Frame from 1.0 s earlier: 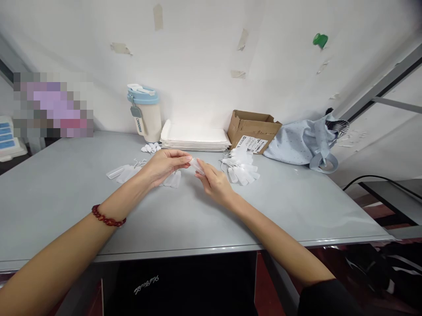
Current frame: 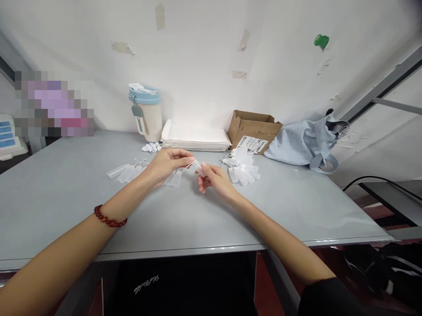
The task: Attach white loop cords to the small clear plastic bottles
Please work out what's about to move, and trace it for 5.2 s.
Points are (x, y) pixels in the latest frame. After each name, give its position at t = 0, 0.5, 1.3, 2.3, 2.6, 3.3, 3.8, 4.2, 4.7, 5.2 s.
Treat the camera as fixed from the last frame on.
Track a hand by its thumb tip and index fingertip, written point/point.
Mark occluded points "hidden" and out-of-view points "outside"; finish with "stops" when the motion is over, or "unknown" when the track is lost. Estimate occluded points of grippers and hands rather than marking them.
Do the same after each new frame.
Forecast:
small clear plastic bottle: (199, 167) (199, 166) (203, 163) (205, 162) (205, 165) (204, 162) (237, 149) (242, 156) hidden hidden
small white cord cap: (194, 161) (194, 161) (195, 160) (196, 161) (198, 164) (197, 162) (231, 147) hidden hidden hidden
left hand: (196, 158)/(194, 158) (197, 161)/(195, 158) (200, 159)/(195, 170) (201, 154)/(197, 174) (202, 160)/(196, 176) (200, 162)/(193, 171) (169, 141)/(171, 146) (150, 145)/(151, 146) (160, 149)/(155, 152) (157, 151)/(153, 156)
right hand: (200, 162)/(197, 175) (201, 164)/(201, 176) (204, 167)/(200, 161) (205, 164)/(202, 162) (205, 165)/(202, 165) (209, 159)/(207, 165) (240, 147)/(238, 148) (246, 158)/(245, 159) (220, 160)/(219, 161) (172, 191)/(177, 169)

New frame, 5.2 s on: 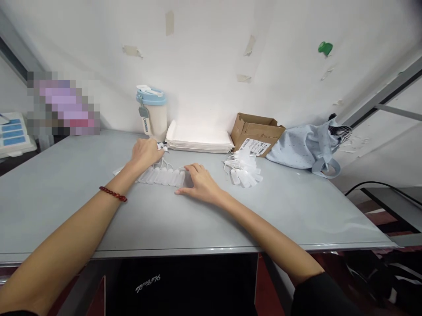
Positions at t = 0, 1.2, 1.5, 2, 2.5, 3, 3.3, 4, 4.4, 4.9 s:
small clear plastic bottle: (181, 179) (201, 163) (198, 164) (197, 166) (199, 162) (201, 165) (202, 167) (200, 166) (199, 167) (203, 169)
small white cord cap: (162, 147) (194, 153) (194, 155) (193, 156) (194, 153) (196, 158) (196, 159) stops
left hand: (162, 151)/(158, 156) (196, 151)/(195, 153) (196, 152)/(196, 156) (195, 152)/(194, 153) (196, 154)/(195, 155) (197, 158)/(197, 157) (199, 155)/(199, 157) (197, 159)/(200, 151) (199, 159)/(197, 164) (198, 160)/(194, 152)
right hand: (176, 191)/(181, 169) (199, 170)/(202, 158) (198, 174)/(199, 159) (197, 175)/(194, 167) (195, 173)/(198, 171) (199, 169)/(205, 169) (199, 169)/(206, 169) (197, 172)/(205, 171) (194, 171)/(204, 172) (201, 165)/(209, 169)

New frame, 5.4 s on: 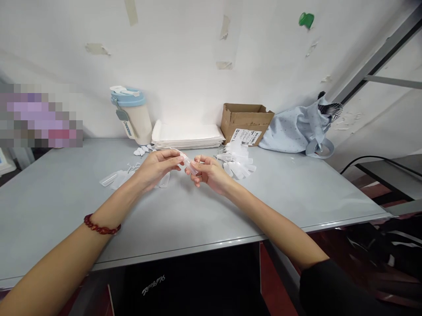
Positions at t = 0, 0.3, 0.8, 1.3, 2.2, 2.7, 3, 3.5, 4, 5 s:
small clear plastic bottle: (189, 164) (187, 166) (189, 165) (191, 163) (204, 153) (240, 143) (240, 147) (236, 149) hidden hidden
small white cord cap: (183, 157) (182, 160) (183, 162) (186, 161) (199, 154) hidden hidden hidden hidden hidden
small clear plastic bottle: (164, 181) (164, 181) (164, 181) (164, 181) (164, 181) (164, 181) (164, 181) (164, 181) (169, 180) (187, 158)
small white cord cap: hidden hidden hidden hidden hidden hidden hidden (146, 149) (154, 152) (176, 161)
left hand: (185, 158)/(186, 161) (186, 158)/(184, 163) (187, 162)/(183, 166) (189, 161)/(187, 166) (187, 158)/(185, 162) (152, 146)/(152, 148) (140, 152)/(141, 152) (149, 153)/(143, 156) (154, 151)/(150, 151) (179, 164)/(179, 162)
right hand: (189, 162)/(200, 164) (185, 168)/(194, 164) (192, 161)/(196, 175) (195, 157)/(198, 170) (208, 146)/(214, 158) (243, 140)/(244, 148) (243, 142)/(246, 150) (237, 139)/(242, 141) (164, 188)/(173, 170) (190, 163)/(192, 150)

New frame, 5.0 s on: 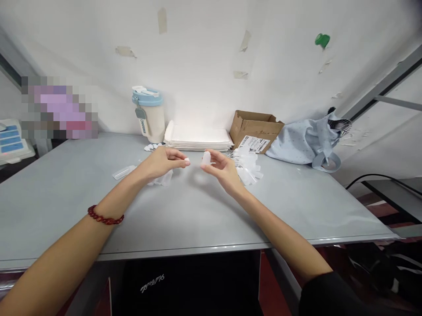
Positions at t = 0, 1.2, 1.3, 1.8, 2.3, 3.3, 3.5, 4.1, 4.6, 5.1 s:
small clear plastic bottle: (206, 160) (211, 157) (211, 157) (209, 159) (205, 165) (203, 167) (203, 166) (206, 169) (206, 170) (206, 167)
small white cord cap: (187, 162) (199, 160) (199, 160) (197, 160) (198, 165) (198, 163) (198, 164) (200, 166) stops
left hand: (190, 164)/(189, 163) (202, 162)/(202, 161) (202, 162)/(201, 160) (201, 162)/(200, 160) (203, 167)/(200, 168) (202, 165)/(200, 170) (201, 165)/(200, 172) (204, 168)/(204, 170) (207, 172)/(200, 179) (206, 170)/(202, 172)
right hand: (202, 164)/(204, 152) (219, 149)/(206, 160) (219, 149)/(207, 159) (216, 151)/(207, 160) (204, 157)/(207, 170) (202, 166)/(199, 169) (202, 167)/(200, 169) (203, 162)/(207, 174) (207, 162)/(214, 176) (206, 159)/(212, 172)

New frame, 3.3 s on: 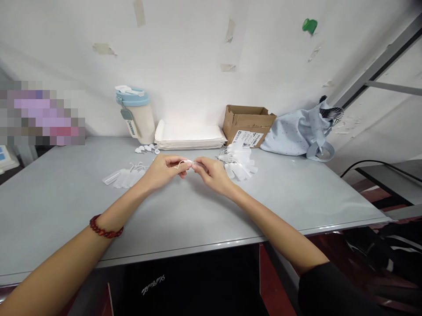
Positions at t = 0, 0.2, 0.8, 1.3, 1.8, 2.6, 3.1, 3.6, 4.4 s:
small clear plastic bottle: (196, 165) (196, 165) (199, 167) (199, 169) (200, 165) (198, 164) (195, 162) (196, 164) (244, 141)
small white cord cap: (189, 162) (190, 163) (192, 165) (195, 170) (194, 167) (192, 164) (190, 162) (191, 163) (237, 138)
left hand: (193, 164)/(193, 169) (193, 164)/(192, 171) (195, 167)/(197, 168) (198, 170)/(193, 178) (198, 168)/(195, 171) (196, 165)/(194, 168) (193, 161)/(193, 167) (195, 163)/(190, 173) (156, 145)/(157, 146)
right hand: (193, 165)/(192, 168) (194, 166)/(193, 168) (194, 161)/(200, 172) (199, 160)/(207, 174) (197, 157)/(205, 170) (196, 157)/(201, 171) (196, 157)/(198, 167) (196, 157)/(199, 170) (241, 138)/(240, 136)

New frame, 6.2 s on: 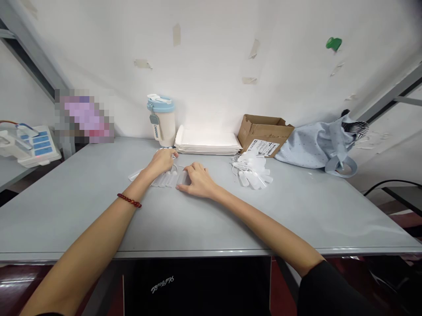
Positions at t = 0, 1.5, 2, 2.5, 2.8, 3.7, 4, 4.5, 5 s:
small clear plastic bottle: (182, 179) (213, 170) (212, 170) (210, 172) (210, 173) (208, 174) (209, 174) (208, 173) (210, 170)
small white cord cap: (175, 156) (208, 158) (207, 159) (205, 162) (204, 163) (203, 165) (204, 165) (203, 163) (203, 161)
left hand: (169, 161)/(179, 157) (210, 160)/(207, 155) (209, 161)/(206, 159) (208, 159)/(204, 163) (206, 160)/(205, 157) (206, 160)/(206, 155) (208, 162)/(204, 165) (208, 162)/(206, 163) (207, 157)/(205, 160)
right hand: (176, 186)/(183, 172) (210, 179)/(207, 157) (211, 179)/(206, 161) (209, 181)/(204, 165) (206, 183)/(203, 164) (203, 184)/(202, 166) (207, 183)/(201, 166) (205, 183)/(201, 167) (201, 180)/(206, 173)

